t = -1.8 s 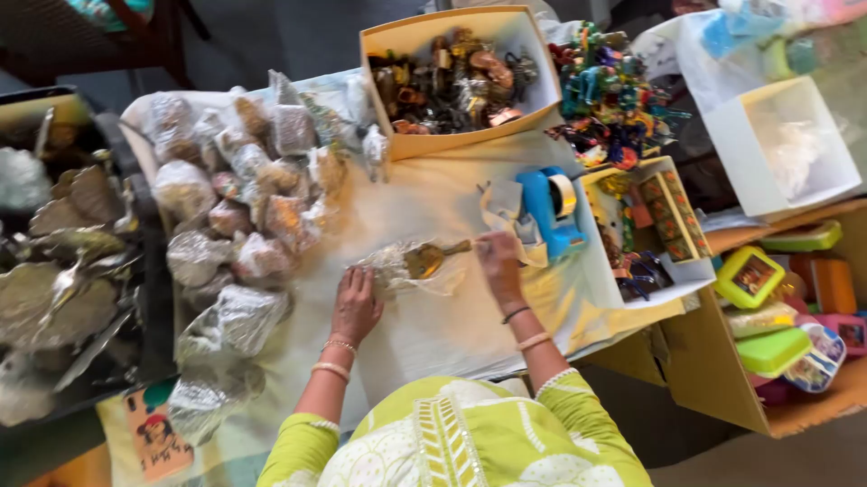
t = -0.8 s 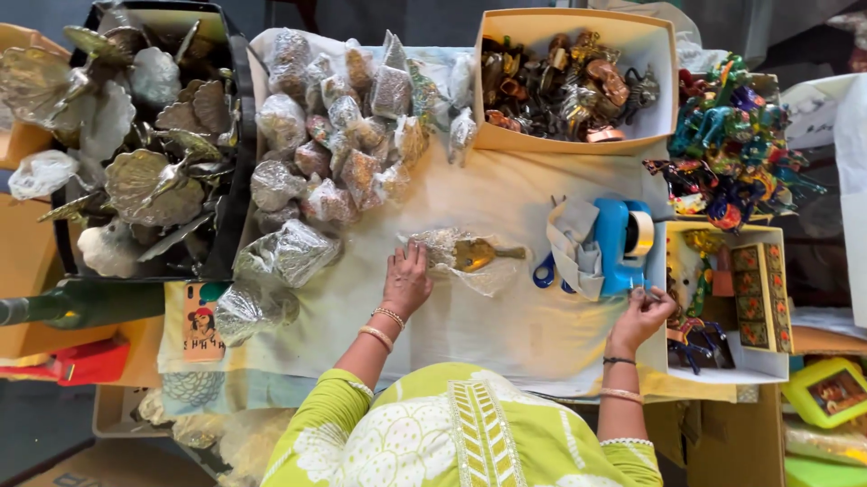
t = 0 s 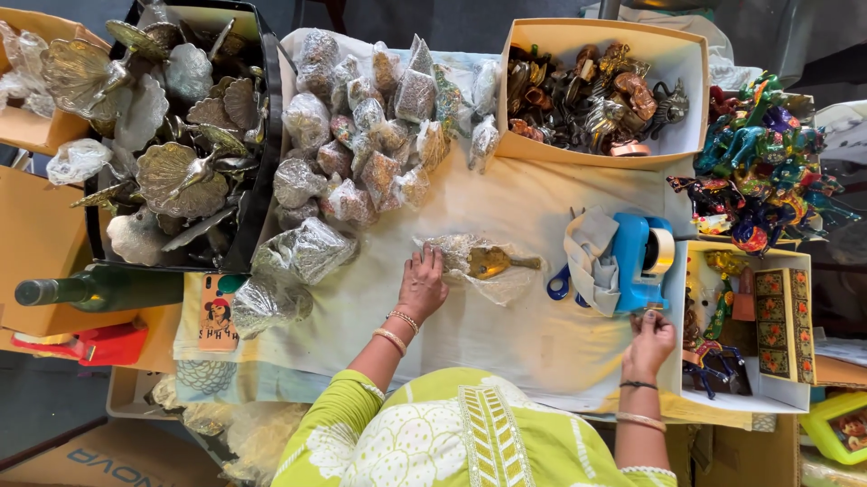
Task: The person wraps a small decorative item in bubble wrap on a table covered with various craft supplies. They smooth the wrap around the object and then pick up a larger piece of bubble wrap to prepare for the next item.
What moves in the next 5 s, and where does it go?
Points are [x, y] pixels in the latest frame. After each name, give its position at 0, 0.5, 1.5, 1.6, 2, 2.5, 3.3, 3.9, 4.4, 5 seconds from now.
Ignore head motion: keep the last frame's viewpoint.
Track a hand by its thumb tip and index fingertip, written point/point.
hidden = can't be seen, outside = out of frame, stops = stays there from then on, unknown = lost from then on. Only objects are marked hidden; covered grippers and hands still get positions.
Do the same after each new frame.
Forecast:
brass ornament in bubble wrap: [482, 262] [478, 263] [456, 262] [456, 262] [460, 260] [460, 256] [464, 264] [472, 264] stops
left hand: [440, 283]/[435, 246] [442, 286]/[433, 249] [441, 281]/[433, 245] [442, 282]/[434, 244] [439, 274]/[434, 245] [437, 277]/[434, 245] [412, 267]/[414, 247] [436, 279]/[438, 269] [445, 286]/[445, 256] [448, 283]/[452, 243]
right hand: [649, 309]/[653, 313] [579, 302]/[579, 303] [420, 235]/[420, 234] [421, 234]/[422, 233] [421, 233]/[418, 220] [429, 234]/[428, 204] [497, 272]/[501, 268] [452, 282]/[451, 274] [455, 275]/[457, 262] [472, 306]/[486, 284]

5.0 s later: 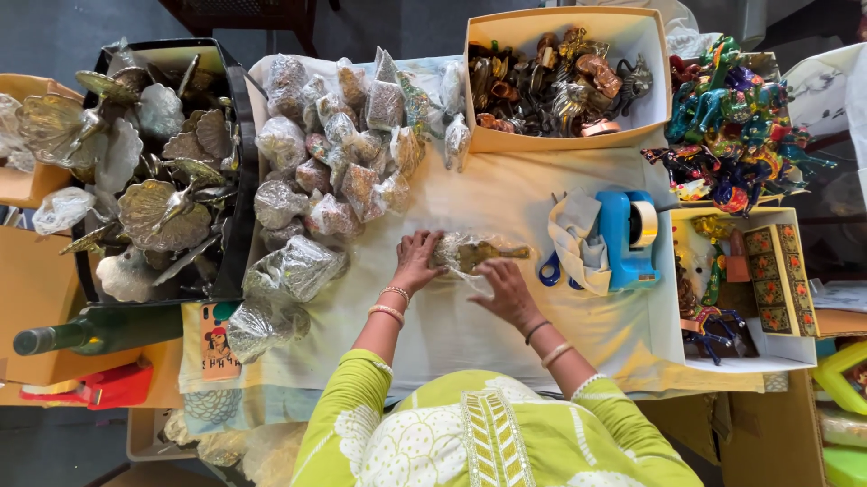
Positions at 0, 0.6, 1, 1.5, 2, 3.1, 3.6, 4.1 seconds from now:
left hand: [445, 274]/[443, 234] [446, 272]/[444, 234] [446, 270]/[443, 233] [444, 273]/[451, 242] [445, 270]/[453, 250] [450, 275]/[456, 263] [442, 270]/[448, 264] [451, 299]/[452, 272]
right hand: [468, 292]/[479, 268] [471, 254]/[477, 243] [461, 267]/[462, 257] [458, 261]/[467, 246] [460, 260]/[462, 244] [458, 266]/[458, 258] stops

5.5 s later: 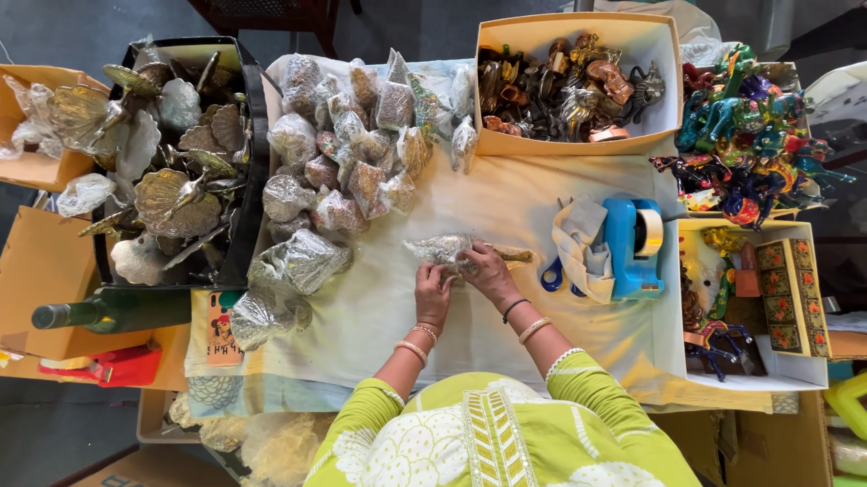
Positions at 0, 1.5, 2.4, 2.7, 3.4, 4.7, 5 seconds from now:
brass ornament in bubble wrap: [455, 252] [457, 250] [459, 249] [460, 251] [479, 264] [490, 253] [489, 255]
left hand: [452, 277]/[446, 266] [434, 262]/[436, 258] [454, 267]/[458, 263] [453, 268]/[456, 268] [458, 262]/[461, 261] [473, 253]/[479, 243] [470, 254]/[477, 244]
right hand: [460, 270]/[460, 257] [458, 263]/[463, 258] [465, 260]/[467, 251] [470, 263]/[471, 259] [657, 292]/[670, 283] [664, 293]/[664, 295] [667, 300]/[664, 299]

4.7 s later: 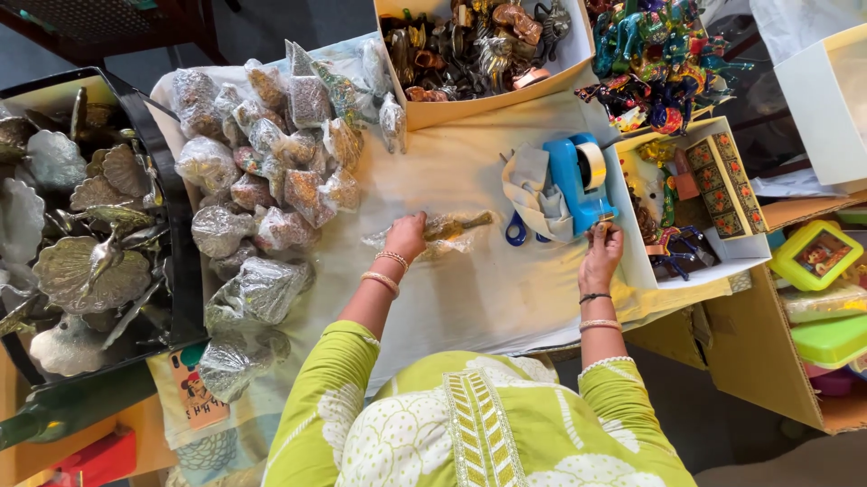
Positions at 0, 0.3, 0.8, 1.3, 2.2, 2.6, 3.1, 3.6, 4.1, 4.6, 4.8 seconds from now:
brass ornament in bubble wrap: [435, 231] [434, 234] [435, 233] [436, 231] [432, 234] [429, 233] [423, 237] [416, 239] [413, 244] stops
left hand: [418, 236]/[421, 224] [415, 238]/[419, 226] [416, 234]/[421, 225] [417, 234]/[422, 224] [423, 233]/[421, 231] [418, 251]/[417, 232] [411, 244]/[414, 230] [396, 242]/[397, 238] [404, 256]/[406, 252] [397, 255]/[401, 241] [381, 264]/[382, 245]
right hand: [602, 223]/[603, 225] [607, 229]/[604, 228] [601, 227]/[601, 229] [476, 273]/[480, 273] [416, 252]/[427, 240] [416, 248]/[427, 230] [428, 248]/[426, 230] [419, 255]/[424, 234] [418, 262]/[423, 241] [426, 264]/[419, 256] [426, 266]/[415, 257]

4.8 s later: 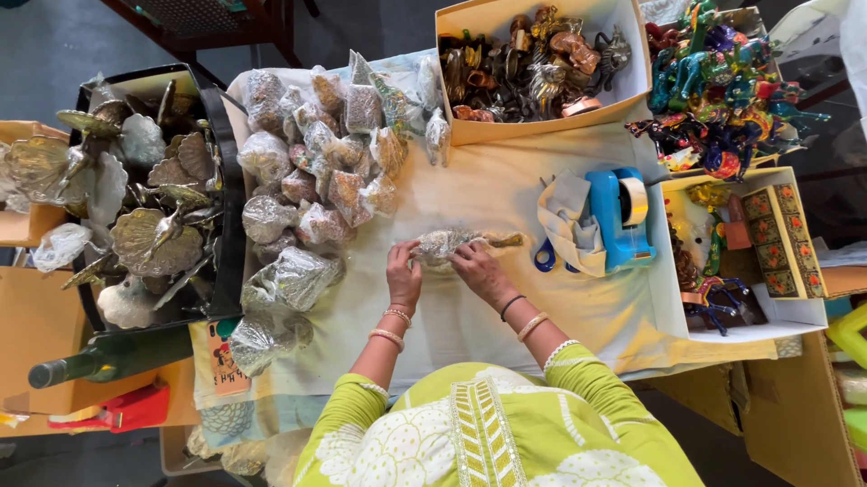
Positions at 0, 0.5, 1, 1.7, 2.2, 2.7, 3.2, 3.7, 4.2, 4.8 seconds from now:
brass ornament in bubble wrap: [450, 246] [450, 247] [457, 246] [462, 240] [458, 240] [465, 239] [471, 242] [464, 241] [460, 242] [456, 243]
left hand: [415, 259]/[418, 241] [432, 271]/[434, 253] [458, 260]/[450, 231] [466, 254]/[471, 249] [469, 254]/[478, 239] [466, 244]/[466, 229] [471, 248]/[470, 240] [470, 261]/[475, 249] [465, 260]/[484, 241] [468, 260]/[485, 245]
right hand: [457, 266]/[447, 256] [449, 260]/[451, 257] [510, 254]/[516, 247] [496, 236]/[484, 226] [487, 227]/[482, 218] [484, 234]/[479, 220] [491, 254]/[484, 243] [522, 235]/[524, 219] [516, 245]/[516, 241] [502, 251]/[497, 245]

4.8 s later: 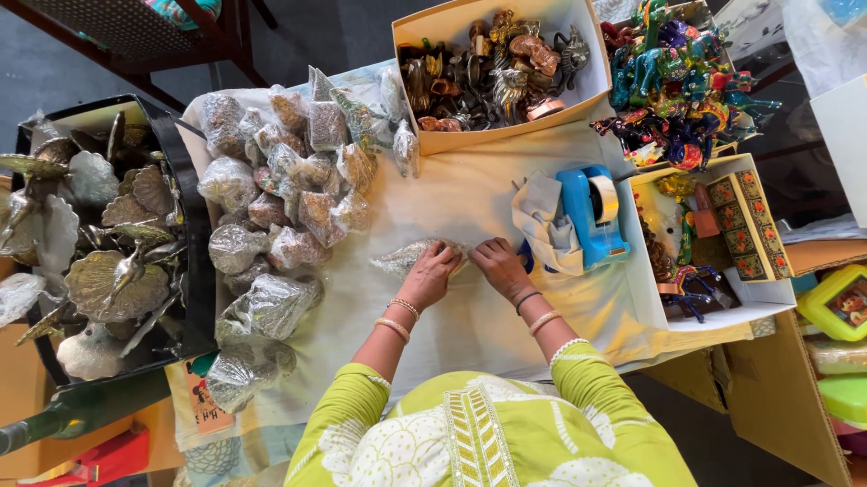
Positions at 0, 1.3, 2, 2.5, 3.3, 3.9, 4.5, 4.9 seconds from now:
left hand: [444, 272]/[460, 256] [436, 256]/[435, 250] [436, 260]/[438, 255] [437, 271]/[442, 255] [450, 267]/[446, 261] [441, 282]/[445, 258] [450, 285]/[453, 251] [450, 284]/[453, 248]
right hand: [477, 260]/[472, 255] [449, 254]/[449, 244] [457, 253]/[453, 249] [462, 270]/[454, 251] [458, 258]/[459, 255] [455, 249]/[454, 244] [459, 250]/[455, 243] [498, 227]/[499, 221]

